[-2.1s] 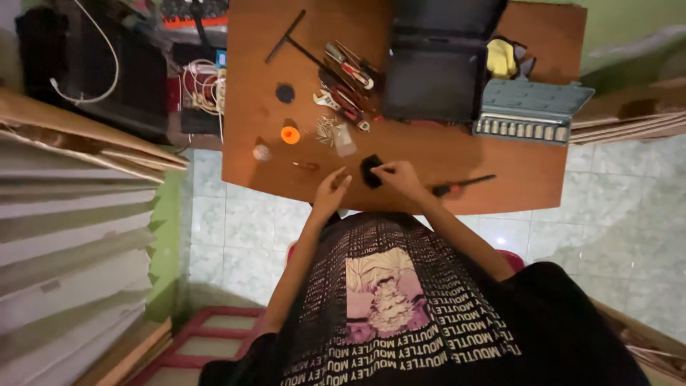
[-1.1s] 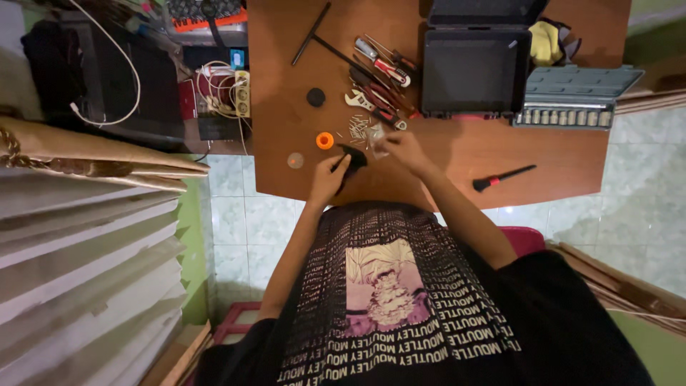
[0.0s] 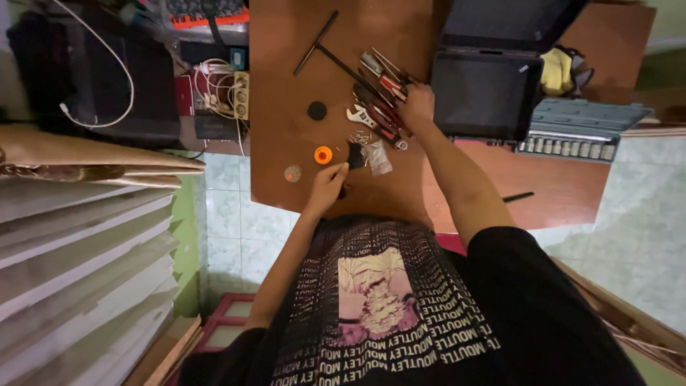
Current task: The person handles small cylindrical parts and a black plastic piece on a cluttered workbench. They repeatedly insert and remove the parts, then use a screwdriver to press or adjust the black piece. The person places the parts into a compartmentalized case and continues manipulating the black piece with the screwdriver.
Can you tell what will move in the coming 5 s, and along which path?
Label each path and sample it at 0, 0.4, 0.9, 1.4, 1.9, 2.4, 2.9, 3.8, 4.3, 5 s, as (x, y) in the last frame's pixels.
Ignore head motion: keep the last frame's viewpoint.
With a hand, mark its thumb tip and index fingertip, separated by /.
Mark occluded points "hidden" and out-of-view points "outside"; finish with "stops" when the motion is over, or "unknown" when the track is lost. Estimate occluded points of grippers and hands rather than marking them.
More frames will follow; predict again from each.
small black cloth: (353, 159) (349, 160) (353, 155) (398, 182) (446, 211) (441, 218) (433, 213) (435, 211) (445, 219) (446, 217)
screwdriver with stars-and-stripes handle: (390, 85) (392, 89) (399, 125) (438, 234) (492, 270) (511, 299) (502, 299) (504, 306) (511, 306) (530, 325)
left hand: (345, 165)/(351, 167) (340, 165)/(349, 170) (341, 163)/(349, 161) (380, 174)/(397, 171) (425, 209)/(439, 210) (434, 220)/(444, 211) (431, 214)/(436, 207) (428, 209)/(432, 200) (441, 220)/(445, 214) (439, 220)/(443, 212)
right hand: (396, 100)/(403, 89) (398, 105)/(406, 96) (404, 143)/(411, 130) (426, 223)/(418, 204) (459, 228)/(448, 225) (473, 238)/(467, 228) (469, 238)/(461, 231) (463, 244)/(467, 232) (463, 242)/(471, 229) (470, 248)/(479, 232)

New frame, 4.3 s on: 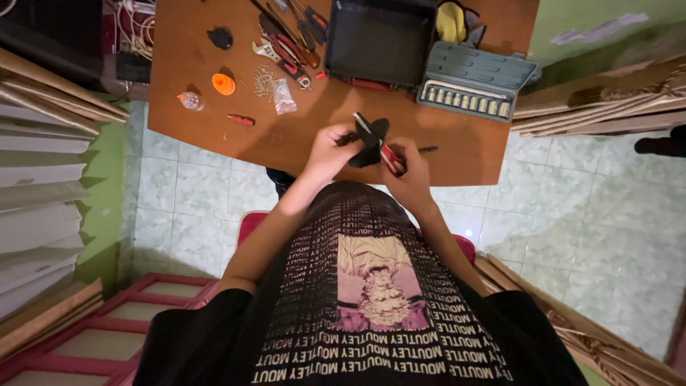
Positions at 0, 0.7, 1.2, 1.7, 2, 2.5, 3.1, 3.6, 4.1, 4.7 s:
small black cloth: (368, 143) (369, 141) (356, 129) (357, 132) (352, 134) (349, 140) (369, 150) (345, 125) (363, 131) (374, 135)
screwdriver with stars-and-stripes handle: (384, 148) (387, 148) (383, 149) (391, 146) (395, 149) (397, 157) (394, 158) (402, 151) (382, 146) (379, 149)
left hand: (364, 143)/(367, 136) (362, 143)/(366, 135) (348, 130)/(352, 120) (351, 137)/(353, 127) (347, 139)/(349, 132) (345, 150)/(349, 141) (356, 158)/(356, 149) (337, 132)/(335, 125) (358, 138)/(362, 129) (364, 142)/(365, 126)
right hand: (381, 161)/(388, 146) (384, 161)/(392, 141) (383, 159)/(391, 142) (396, 153)/(399, 139) (400, 155)/(401, 142) (406, 164)/(402, 147) (402, 165)/(397, 150) (399, 166)/(403, 144) (380, 163)/(384, 143) (378, 165)/(382, 146)

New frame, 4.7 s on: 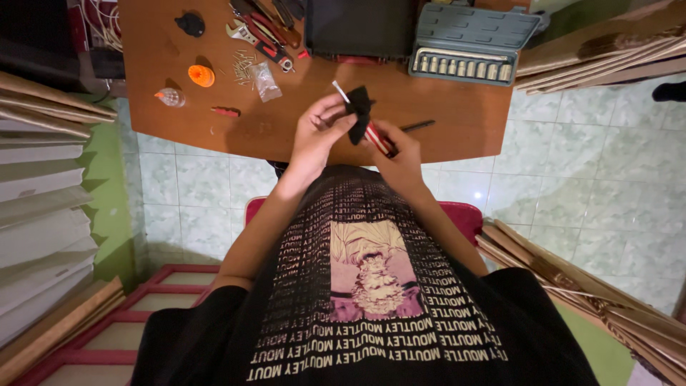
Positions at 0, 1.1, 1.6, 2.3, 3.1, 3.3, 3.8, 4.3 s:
small black cloth: (359, 113) (331, 95) (357, 135) (375, 117) (418, 95) (416, 102) (416, 100) (399, 109)
screwdriver with stars-and-stripes handle: (367, 127) (362, 130) (371, 124) (388, 99) (370, 88) (357, 84) (346, 82) (350, 87)
left hand: (349, 121)/(349, 102) (320, 93)/(322, 82) (355, 130)/(357, 124) (381, 151)/(370, 124) (362, 138)/(360, 111) (352, 134)/(349, 106) (345, 132)/(342, 106) (348, 136)/(347, 110)
right hand: (366, 144)/(369, 123) (363, 148)/(366, 127) (391, 126)/(377, 106) (402, 110)/(397, 110) (413, 106)/(412, 103) (423, 108)/(410, 109) (410, 111)/(430, 84) (408, 107)/(409, 103)

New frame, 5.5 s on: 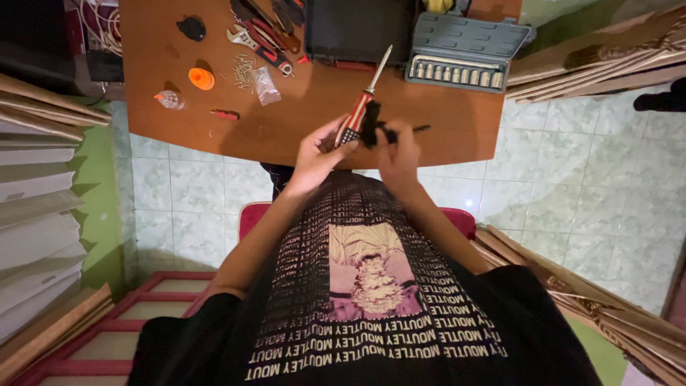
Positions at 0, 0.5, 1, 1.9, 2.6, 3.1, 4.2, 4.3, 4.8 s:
small black cloth: (373, 125) (375, 123) (367, 125) (373, 117) (383, 111) (356, 135) (341, 159) (340, 162) (340, 180)
screwdriver with stars-and-stripes handle: (363, 101) (368, 105) (383, 110) (382, 114) (387, 112) (388, 109) (360, 143) (351, 150) (339, 175)
left hand: (353, 146)/(349, 116) (356, 149)/(353, 119) (355, 152)/(355, 124) (353, 141)/(355, 125) (345, 136)/(359, 134) (339, 140)/(354, 133) (332, 163)/(333, 135) (328, 167)/(331, 141) (334, 189)/(313, 167)
right hand: (377, 135)/(384, 130) (383, 150)/(390, 152) (367, 150)/(367, 132) (370, 143)/(372, 118) (382, 139)/(381, 115) (361, 165)/(353, 147) (348, 170)/(350, 138) (345, 173)/(346, 142) (340, 188)/(345, 161)

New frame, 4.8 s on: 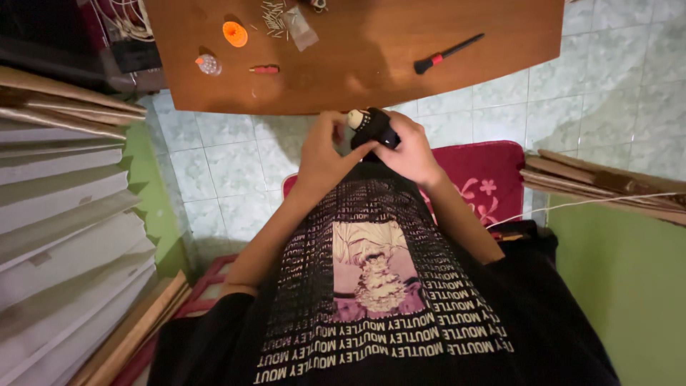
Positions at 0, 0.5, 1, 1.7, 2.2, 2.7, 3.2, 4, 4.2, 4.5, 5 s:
small black cloth: (373, 131) (365, 113) (365, 72) (398, 59) (420, 62) (416, 77) (419, 79) (428, 81) (421, 85) (424, 84) (416, 86)
screwdriver with stars-and-stripes handle: (370, 127) (413, 125) (440, 88) (446, 84) (452, 80) (457, 78) (456, 81) (458, 82) (458, 81) (456, 82) (458, 74)
left hand: (369, 141)/(343, 121) (346, 105)/(344, 107) (341, 59)/(343, 61) (405, 57)/(402, 53) (421, 88)/(434, 57) (406, 88)/(411, 63) (416, 97)/(426, 62) (424, 97)/(427, 68) (422, 97)/(422, 69) (429, 98)/(434, 66) (416, 98)/(421, 68)
right hand: (373, 141)/(375, 110) (391, 130)/(399, 91) (428, 93)/(422, 73) (433, 90)/(434, 29) (432, 87)/(439, 21) (437, 88)/(431, 49) (436, 88)/(427, 63) (442, 88)/(431, 62) (440, 93)/(436, 40) (442, 94)/(436, 36) (443, 86)/(443, 29)

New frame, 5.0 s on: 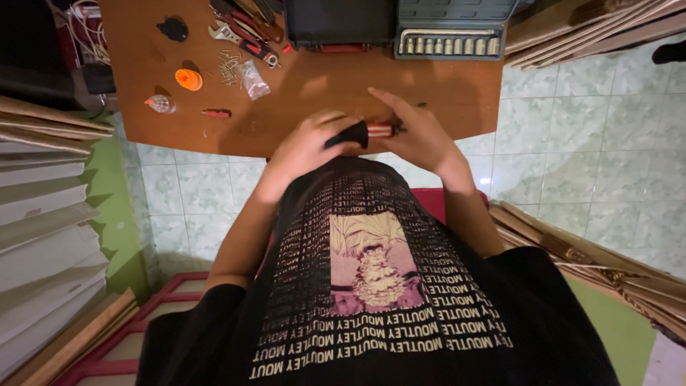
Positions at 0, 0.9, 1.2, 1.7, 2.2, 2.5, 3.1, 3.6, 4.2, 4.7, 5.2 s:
small black cloth: (352, 135) (355, 135) (353, 128) (356, 125) (359, 128) (359, 132) (351, 136) (378, 123) (386, 111) (373, 132) (374, 124)
screwdriver with stars-and-stripes handle: (389, 130) (377, 96) (380, 99) (370, 108) (374, 108) (380, 107) (382, 113) (396, 104) (401, 104) (396, 98) (393, 105)
left hand: (352, 147)/(356, 119) (345, 117)/(360, 116) (354, 126)/(357, 114) (362, 122)/(363, 108) (365, 130)/(363, 106) (367, 135)/(365, 115) (353, 121)/(359, 132) (372, 136)/(375, 118) (376, 139)/(382, 119) (363, 125)/(369, 111) (374, 124)/(376, 109)
right hand: (376, 139)/(373, 88) (392, 87)/(382, 83) (391, 90)/(388, 89) (373, 102)/(372, 100) (378, 100)/(379, 99) (385, 96)/(385, 98) (382, 98)/(388, 96) (392, 88)/(398, 98) (401, 83)/(406, 97) (403, 76)/(404, 86) (392, 89)/(392, 100)

